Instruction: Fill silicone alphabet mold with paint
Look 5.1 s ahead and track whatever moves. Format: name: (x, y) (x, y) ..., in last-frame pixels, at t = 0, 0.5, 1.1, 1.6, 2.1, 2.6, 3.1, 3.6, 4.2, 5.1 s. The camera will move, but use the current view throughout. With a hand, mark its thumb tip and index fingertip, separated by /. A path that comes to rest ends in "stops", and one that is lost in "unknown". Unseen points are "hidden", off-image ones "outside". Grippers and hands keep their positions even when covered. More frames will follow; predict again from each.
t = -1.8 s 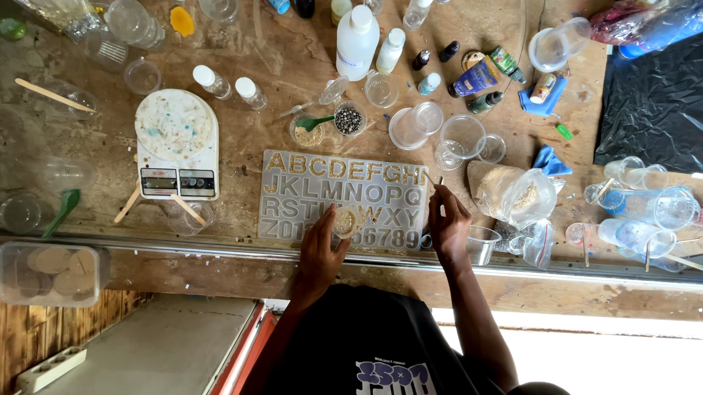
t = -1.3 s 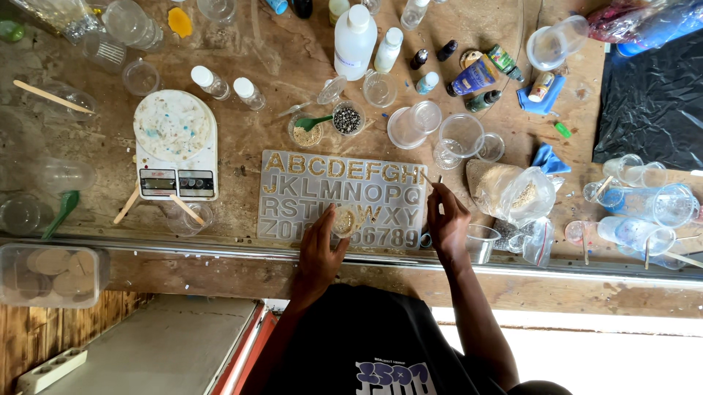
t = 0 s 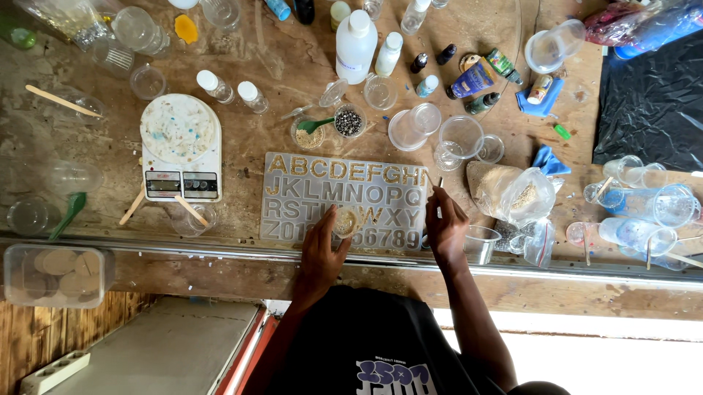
small clear cup of gold mixture: (345, 222) (344, 223) (347, 236) (348, 246) (343, 240) (338, 232) (328, 234) (273, 249) (221, 235) (185, 257)
wooden stir stick: (431, 181) (441, 194) (425, 239) (410, 245) (414, 247) (413, 250) (409, 240) (298, 246) (231, 227) (197, 259)
left hand: (350, 233)/(336, 214) (354, 234)/(336, 213) (359, 243)/(339, 222) (362, 253)/(345, 229) (355, 250)/(338, 224) (352, 242)/(329, 221) (340, 241)/(320, 221) (285, 264)/(274, 232) (225, 254)/(220, 208) (191, 269)/(171, 244)
right hand: (436, 198)/(430, 193) (454, 210)/(448, 205) (441, 241)/(434, 238) (434, 239)/(425, 238) (436, 243)/(429, 244) (432, 243)/(425, 246) (430, 238)/(423, 238) (326, 259)/(318, 251) (257, 233)/(251, 229) (218, 277)/(206, 275)

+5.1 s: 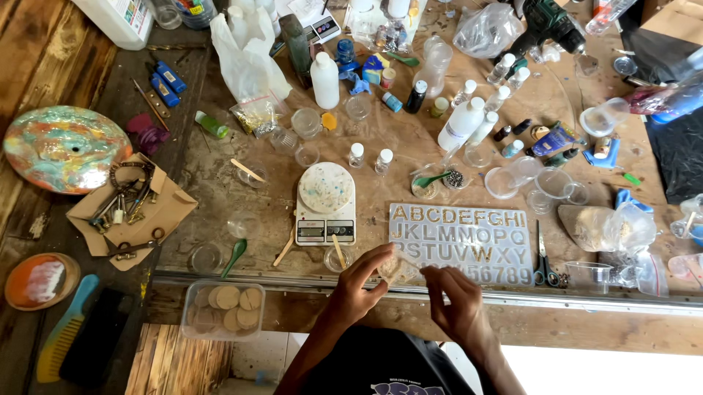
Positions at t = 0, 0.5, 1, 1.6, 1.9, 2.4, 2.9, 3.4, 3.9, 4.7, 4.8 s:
small clear cup of gold mixture: (393, 267) (397, 270) (393, 267) (402, 268) (399, 267) (393, 253) (392, 245) (382, 237) (390, 233) stops
wooden stir stick: (412, 263) (413, 272) (417, 268) (417, 268) (418, 263) (414, 248) (409, 242) (419, 235) (411, 225) stops
left hand: (389, 280)/(392, 252) (388, 281)/(394, 253) (391, 281)/(391, 254) (401, 287)/(397, 252) (403, 284)/(393, 253) (394, 263)/(389, 237) (398, 258)/(388, 230) (385, 248)/(375, 225) (388, 244)/(384, 223) stops
right hand: (429, 278)/(422, 274) (431, 280)/(423, 273) (440, 264)/(430, 267) (441, 266)/(433, 263) (441, 260)/(434, 257) (436, 247)/(430, 244) (425, 240)/(417, 239) (439, 238)/(433, 234) (422, 230)/(417, 228) stops

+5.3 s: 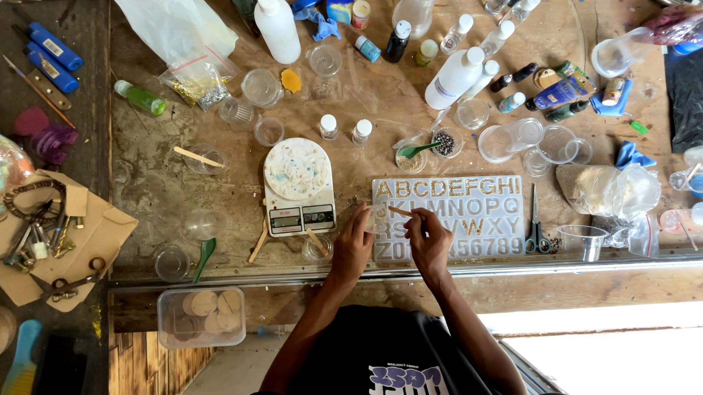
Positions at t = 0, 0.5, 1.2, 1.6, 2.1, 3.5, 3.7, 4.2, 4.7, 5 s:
small clear cup of gold mixture: (376, 219) (377, 220) (366, 246) stops
wooden stir stick: (400, 211) (402, 212) (393, 212) (392, 212) (391, 210) stops
left hand: (370, 229)/(370, 211) (371, 229)/(371, 208) (367, 259)/(355, 230) (370, 258)/(356, 233) (372, 260)/(359, 235) stops
right hand: (416, 216)/(410, 213) (417, 219)/(410, 216) (403, 219)/(398, 216) (403, 221)/(397, 218) (402, 219)/(397, 216) stops

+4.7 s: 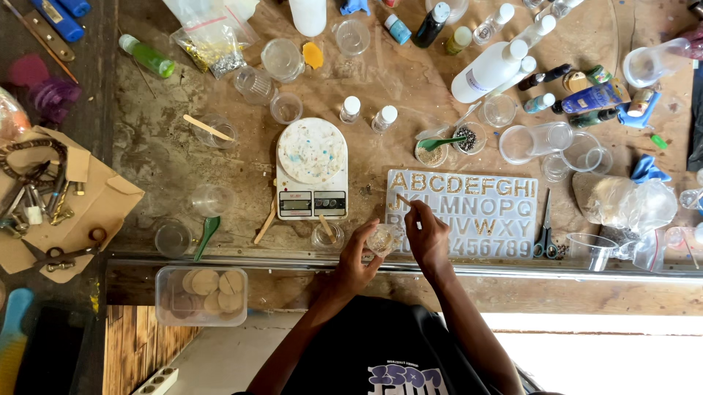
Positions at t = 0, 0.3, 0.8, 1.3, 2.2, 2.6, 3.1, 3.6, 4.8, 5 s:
small clear cup of gold mixture: (382, 239) (382, 241) (381, 240) (381, 240) (373, 242) (372, 242) (372, 242) (374, 242) (379, 260) (384, 261)
wooden stir stick: (403, 199) (405, 200) (404, 201) (403, 201) (402, 202) (402, 202) (402, 201) (432, 216) (444, 252) (433, 264)
left hand: (384, 253)/(376, 227) (386, 253)/(377, 228) (385, 254)/(377, 228) (385, 254)/(376, 227) (382, 255)/(360, 230) (381, 254)/(358, 229) (381, 255)/(359, 231) (383, 256)/(361, 229) (382, 272)/(373, 243) (387, 273)/(379, 244)
right hand: (413, 210)/(409, 208) (415, 211)/(411, 209) (416, 213)/(410, 210) (412, 214)/(406, 210) (414, 213)/(407, 209) (412, 214)/(407, 210) (412, 213)/(407, 209) (458, 223)/(453, 219) (466, 259)/(460, 252) (461, 263)/(453, 258)

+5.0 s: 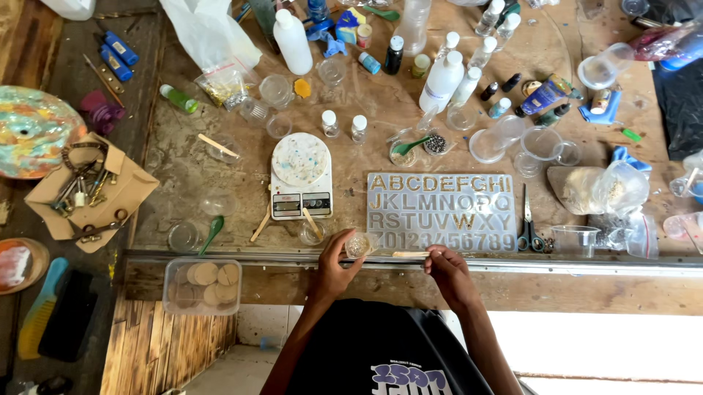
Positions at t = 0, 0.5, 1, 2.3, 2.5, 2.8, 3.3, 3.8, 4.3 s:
small clear cup of gold mixture: (358, 246) (363, 257) (360, 262) (378, 264) (385, 261) (404, 256) (451, 238) (467, 248) (465, 249)
wooden stir stick: (411, 255) (399, 269) (405, 273) (398, 265) (402, 269) (428, 259) (475, 252) (482, 263) (489, 252)
left hand: (362, 258)/(352, 229) (365, 269)/(357, 240) (363, 274)/(355, 246) (377, 279)/(373, 244) (380, 279)/(378, 244) (401, 272)/(399, 241) (443, 255)/(444, 225) (461, 266)/(461, 235) (464, 265)/(461, 234)
right hand: (436, 252)/(429, 248) (427, 263)/(419, 260) (423, 277)/(428, 266) (416, 274)/(407, 270) (421, 274)/(411, 271) (446, 271)/(439, 271) (502, 259)/(493, 255) (497, 271)/(488, 267) (503, 262)/(489, 255)

